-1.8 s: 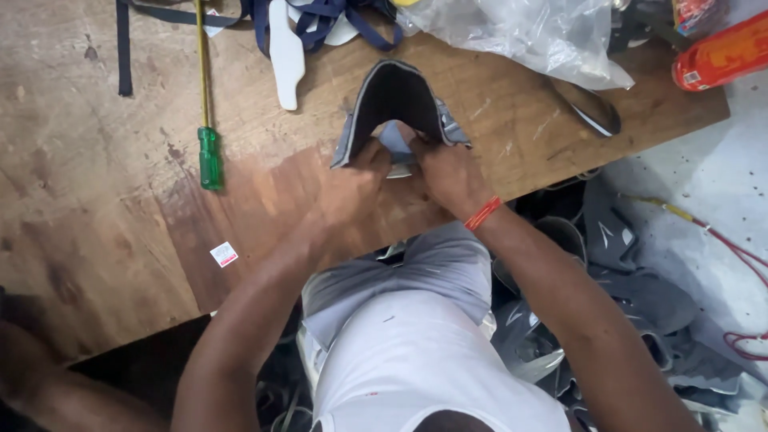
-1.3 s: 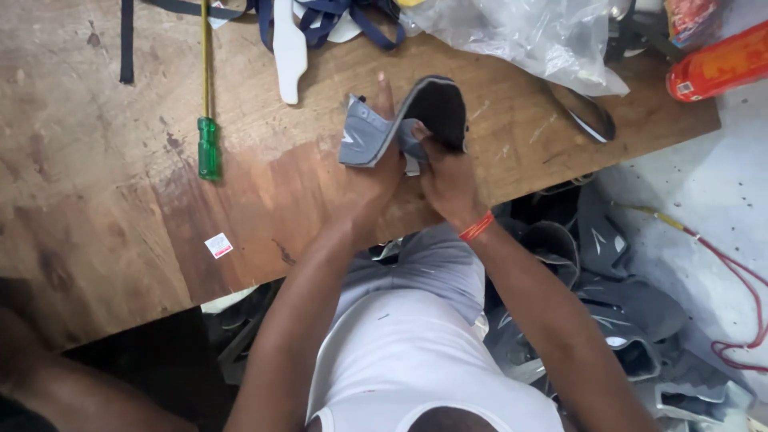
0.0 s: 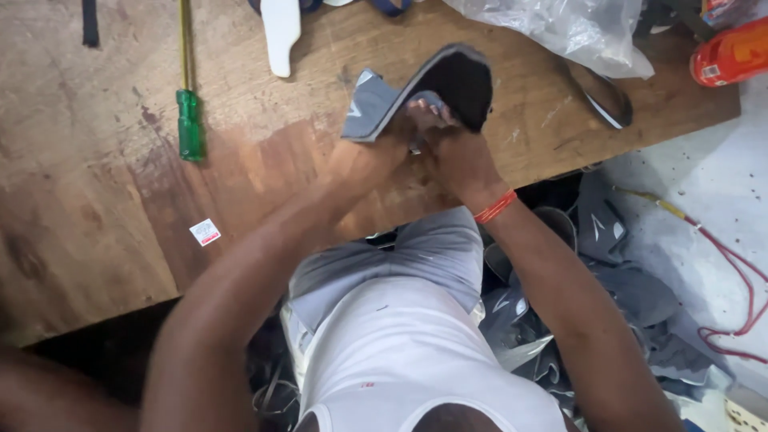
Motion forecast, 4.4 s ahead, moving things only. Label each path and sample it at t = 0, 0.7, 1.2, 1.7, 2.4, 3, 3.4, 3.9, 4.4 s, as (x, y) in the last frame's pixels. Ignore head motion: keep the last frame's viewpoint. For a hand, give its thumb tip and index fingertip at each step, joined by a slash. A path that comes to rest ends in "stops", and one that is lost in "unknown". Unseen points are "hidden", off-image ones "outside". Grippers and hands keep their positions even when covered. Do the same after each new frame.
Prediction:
gray shoe upper with white logo: (414, 98) (414, 120) (417, 104) (425, 97) (343, 74) (355, 84) (361, 79) (373, 86) (378, 121)
left hand: (395, 133)/(403, 105) (414, 189)/(424, 159) (416, 196)/(409, 195) (427, 202)/(421, 202) (356, 102)/(357, 84) (373, 112)/(382, 80) (375, 104)/(380, 73) (378, 110)/(380, 73) (387, 127)/(389, 92)
right hand: (424, 142)/(414, 105) (432, 143)/(420, 113) (425, 135)/(420, 111) (387, 151)/(376, 113) (388, 107)/(384, 87) (400, 112)/(392, 92) (412, 115)/(412, 104) (432, 133)/(415, 104) (394, 163)/(399, 128)

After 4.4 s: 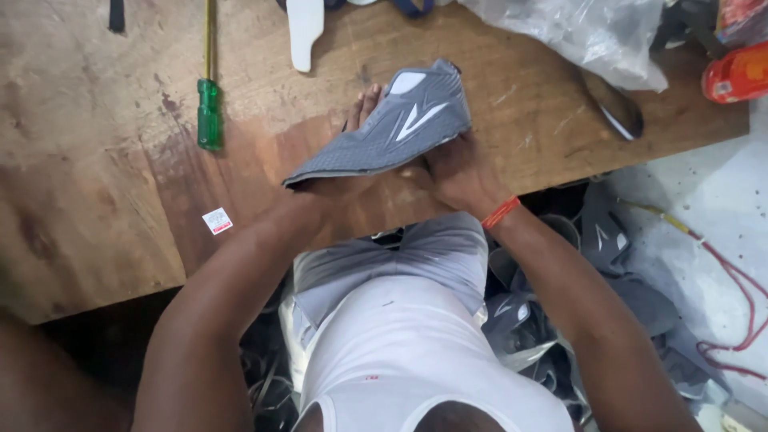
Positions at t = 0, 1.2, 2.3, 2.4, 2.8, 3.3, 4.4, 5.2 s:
gray shoe upper with white logo: (390, 130) (391, 120) (387, 109) (395, 93) (425, 83) (427, 99) stops
left hand: (398, 136)/(403, 102) (398, 165)/(401, 140) (385, 118)/(372, 82) (375, 117)/(375, 86) (378, 110)/(380, 74) (380, 110)/(383, 85) (390, 114)/(390, 101) (390, 134)/(392, 111)
right hand: (405, 172)/(411, 138) (403, 140)/(397, 113) (377, 194)/(371, 184) (385, 165)/(363, 146) (395, 103)/(392, 91) (412, 114)/(403, 80) (394, 103)/(405, 75) (409, 104)/(407, 81)

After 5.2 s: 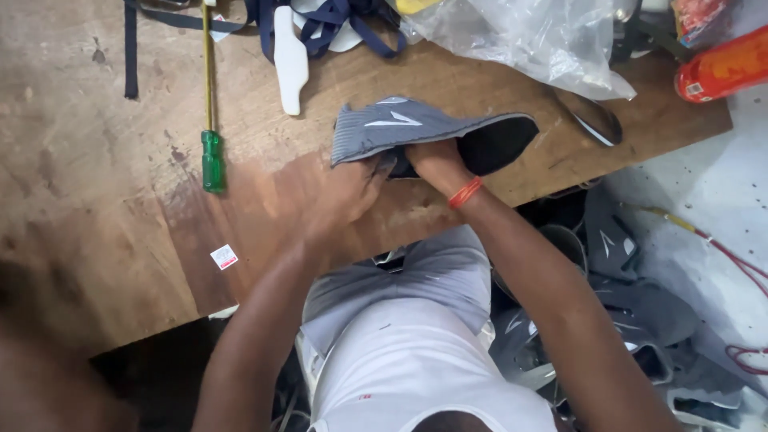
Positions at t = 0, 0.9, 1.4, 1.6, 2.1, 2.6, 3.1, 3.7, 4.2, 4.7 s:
gray shoe upper with white logo: (426, 132) (431, 145) (431, 155) (428, 154) (433, 148) (430, 147) (444, 136) outside hidden hidden
left hand: (389, 164)/(390, 144) (406, 191)/(405, 164) (424, 214)/(413, 167) (428, 217)/(414, 170) (423, 244)/(416, 187) (429, 239)/(415, 191) (392, 139)/(404, 93) outside outside outside
right hand: (410, 138)/(406, 117) (428, 156)/(421, 131) (431, 191)/(421, 170) (430, 207)/(420, 195) (425, 159)/(415, 135) (410, 166)/(404, 149) (403, 198)/(389, 171) (433, 194)/(431, 182) unknown

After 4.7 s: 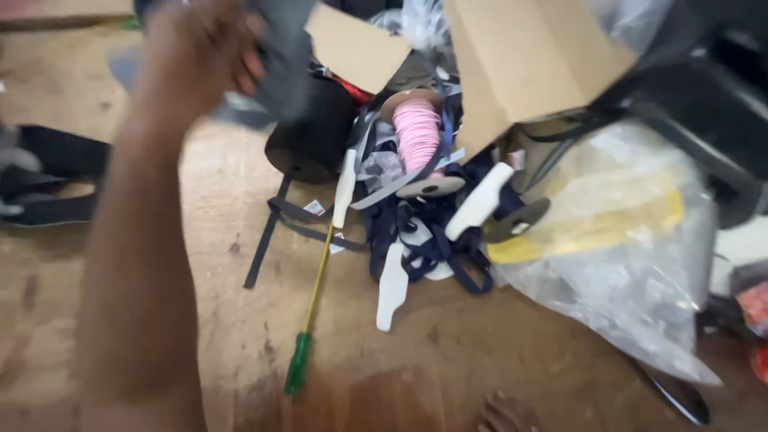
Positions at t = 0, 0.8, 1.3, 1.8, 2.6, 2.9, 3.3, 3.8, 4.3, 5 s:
gray shoe upper with white logo: (258, 60) outside outside (438, 378) (483, 354) (483, 371) (471, 368) (502, 326) (501, 350) (502, 409)
left hand: (248, 35)/(252, 49) outside outside outside (464, 386)/(465, 364) outside/(464, 423) outside/(504, 426) (493, 427)/(481, 381) (484, 403)/(482, 374) outside/(501, 429)
right hand: (483, 419)/(492, 405) outside outside outside (495, 403)/(499, 394) (488, 396)/(500, 384) (465, 392)/(473, 384) (481, 319)/(484, 297) (491, 374)/(486, 365) outside/(482, 405)

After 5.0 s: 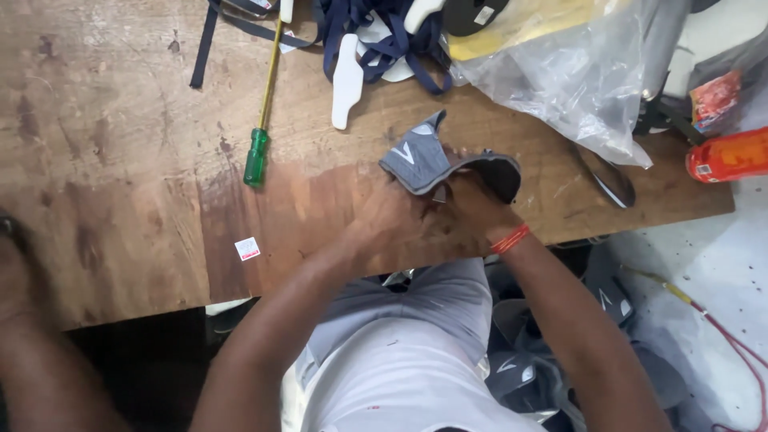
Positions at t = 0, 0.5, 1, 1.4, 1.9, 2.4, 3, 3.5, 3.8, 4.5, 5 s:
gray shoe upper with white logo: (444, 162) (451, 174) (433, 141) (421, 160) (420, 152) (431, 189) (446, 164) (421, 149) (383, 145) (390, 156) (395, 156)
left hand: (438, 209)/(443, 177) (433, 184)/(440, 168) (414, 172)/(421, 168) (415, 203)/(422, 179) (414, 174)/(415, 164) (418, 194)/(436, 174) (426, 233)/(438, 203) (419, 197)/(427, 181) (385, 162)/(391, 150) (402, 167)/(406, 150) (413, 154)/(413, 138)
right hand: (437, 186)/(429, 167) (429, 206)/(415, 180) (445, 199)/(435, 173) (438, 196)/(432, 181) (443, 194)/(435, 179) (436, 223)/(431, 181) (465, 185)/(463, 162) (411, 193)/(419, 163) (426, 169)/(422, 158) (423, 191)/(417, 176) (441, 192)/(433, 179)

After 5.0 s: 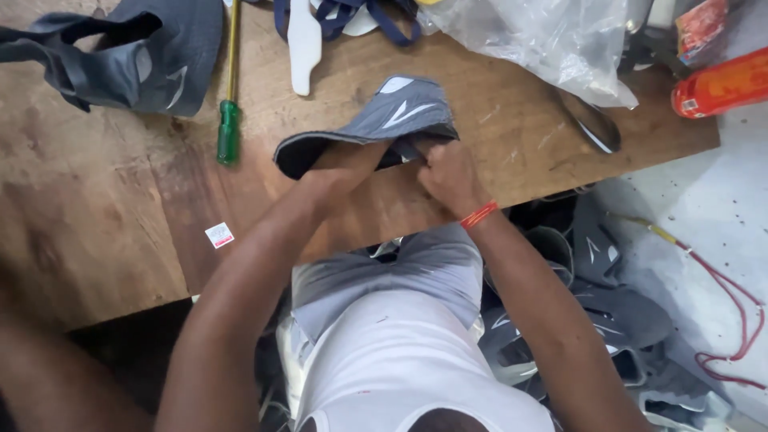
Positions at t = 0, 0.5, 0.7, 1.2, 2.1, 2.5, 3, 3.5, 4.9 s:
gray shoe upper with white logo: (374, 124) (384, 126) (387, 141) (390, 138) (375, 128) (406, 140) (417, 130) (423, 124) (448, 125)
left hand: (393, 119)/(393, 102) (391, 129)/(398, 103) (396, 169)/(393, 127) (385, 165)/(389, 137) (399, 160)/(379, 122) (385, 169)/(392, 147) (386, 146)/(388, 126) (386, 137)/(390, 117) (403, 179)/(400, 173)
right hand: (426, 159)/(417, 145) (416, 166)/(413, 150) (404, 179)/(408, 157) (413, 184)/(402, 155) (419, 148)/(417, 143) (401, 175)/(384, 152) (417, 148)/(397, 125) (391, 138)/(396, 105) (434, 130)/(428, 107)

